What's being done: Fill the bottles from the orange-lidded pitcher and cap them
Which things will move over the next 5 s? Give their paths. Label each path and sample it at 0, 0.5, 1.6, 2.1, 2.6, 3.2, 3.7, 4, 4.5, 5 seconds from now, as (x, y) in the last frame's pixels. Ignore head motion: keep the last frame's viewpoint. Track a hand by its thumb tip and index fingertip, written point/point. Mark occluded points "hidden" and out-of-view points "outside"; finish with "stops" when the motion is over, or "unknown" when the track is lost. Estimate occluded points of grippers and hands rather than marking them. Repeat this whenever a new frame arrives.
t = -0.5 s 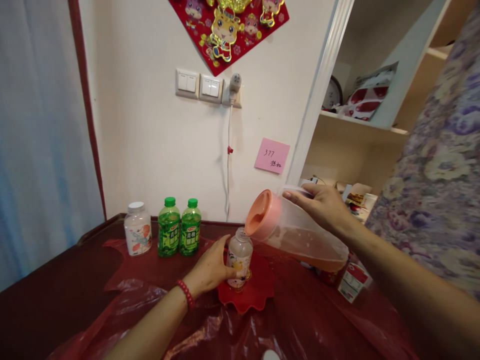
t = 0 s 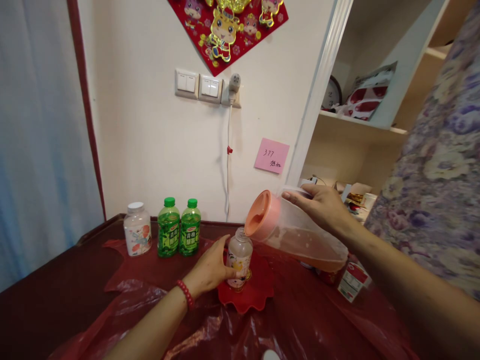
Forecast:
clear pitcher with orange lid: (296, 231) (296, 231) (295, 231) (295, 231) (295, 230) (293, 232) (296, 242) (295, 242) (287, 235) hidden
right hand: (284, 193)/(300, 206) (285, 193)/(300, 205) (284, 193)/(300, 206) (284, 192)/(297, 204) (283, 192)/(300, 205) (287, 193)/(308, 207) (316, 210)/(321, 228) (319, 221)/(317, 236) (314, 225)/(309, 238) unknown

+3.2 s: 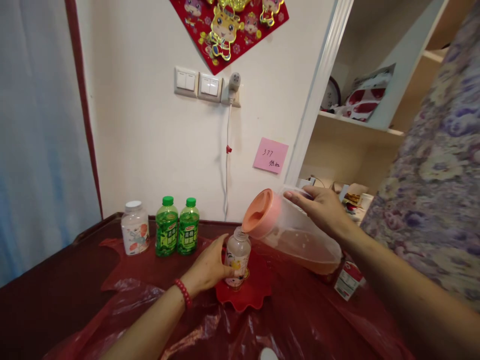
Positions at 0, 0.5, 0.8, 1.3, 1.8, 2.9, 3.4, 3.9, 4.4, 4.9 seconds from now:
clear pitcher with orange lid: (291, 231) (299, 240) (301, 239) (294, 233) hidden (300, 231) stops
clear bottle with yellow-patterned label: (237, 257) (239, 255) (240, 254) (241, 253) (241, 253) (243, 253) (243, 253) (243, 253) (240, 253) (255, 259)
left hand: (238, 272)/(229, 234) (236, 271)/(231, 236) (236, 270)/(231, 237) (237, 269)/(231, 237) (238, 268)/(231, 237) (232, 218)/(217, 207) (213, 208)/(212, 213) (238, 234)/(222, 221) (241, 258)/(229, 236) (254, 258)/(234, 228)
right hand: (286, 193)/(306, 207) (314, 210)/(318, 228) (317, 220)/(315, 235) (312, 224)/(307, 238) unknown

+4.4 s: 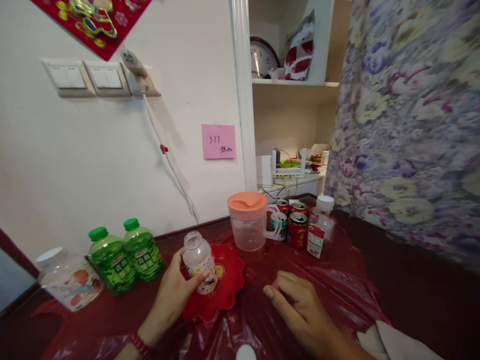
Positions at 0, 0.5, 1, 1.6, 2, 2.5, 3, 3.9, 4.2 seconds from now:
clear bottle with yellow-patterned label: (199, 264) (205, 270) (236, 295) (203, 270) (198, 267) (200, 267) (213, 273) (215, 278) (215, 278)
white bottle cap: (246, 354) hidden hidden (246, 359) (246, 333) (245, 284) (237, 253) (238, 257) (237, 258)
left hand: (204, 269)/(191, 248) (206, 269)/(186, 240) (236, 310)/(220, 254) (209, 277)/(191, 243) (206, 275)/(188, 242) (207, 275)/(190, 244) (210, 290)/(208, 253) (210, 292)/(213, 257) (212, 293)/(212, 257)
right hand: (266, 287)/(283, 310) (266, 295)/(266, 290) (257, 345)/(250, 267) outside/(237, 349) outside/(235, 355) (251, 305)/(228, 271) (242, 265)/(222, 240) (229, 275)/(237, 248) (231, 271)/(231, 257)

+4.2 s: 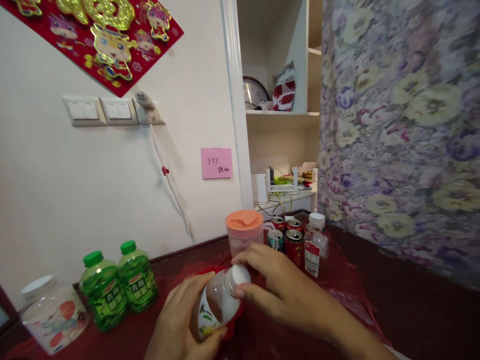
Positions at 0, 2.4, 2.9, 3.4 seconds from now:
clear bottle with yellow-patterned label: (216, 302) (367, 256) (339, 236) (338, 241)
white bottle cap: (239, 278) (362, 217) (339, 211) (335, 215)
right hand: (234, 292)/(233, 277) (350, 218)/(359, 216) (336, 214)/(339, 207) (332, 219)/(335, 214)

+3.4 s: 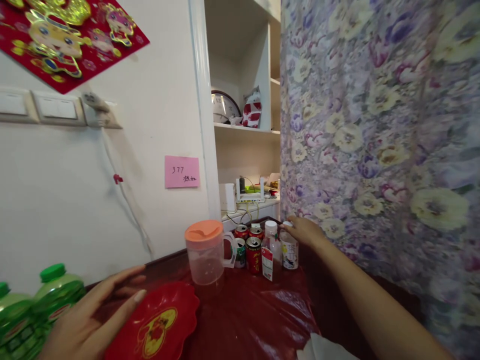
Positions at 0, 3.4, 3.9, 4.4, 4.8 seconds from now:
green plastic bottle: (60, 300) (48, 335) (66, 314) (100, 334) (140, 320)
green bottle cap: (53, 271) (45, 287) (39, 276) (81, 292) (125, 289)

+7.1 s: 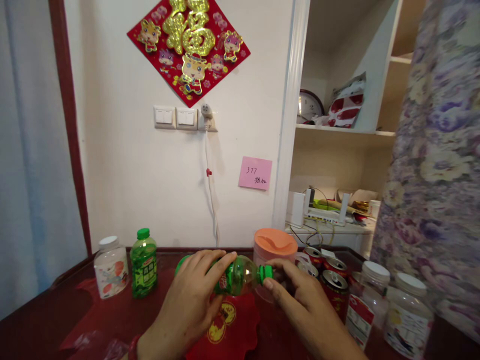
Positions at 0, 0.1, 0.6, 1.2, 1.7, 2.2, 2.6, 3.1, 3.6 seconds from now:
clear pitcher with orange lid: (275, 257) (275, 257) (275, 257) (275, 257) (275, 257) (270, 269) (272, 276) (275, 279) (266, 278)
green plastic bottle: (221, 275) (220, 274) (224, 273) (219, 292) (218, 289) (218, 291) stops
green bottle cap: (267, 275) (267, 273) (277, 267) outside hidden hidden hidden hidden hidden
left hand: (212, 286)/(237, 256) (212, 286)/(236, 255) (215, 287)/(232, 252) (228, 298)/(225, 267) (220, 299)/(222, 275) (219, 302)/(223, 277) (217, 305)/(222, 276) (217, 307)/(222, 280) (219, 309)/(222, 279)
right hand: (266, 279)/(259, 276) (265, 284)/(259, 262) (277, 276)/(270, 259) outside (311, 277)/(313, 273) (306, 264)/(301, 276) (308, 254)/(310, 273) (310, 230)/(317, 252) (289, 218)/(304, 238)

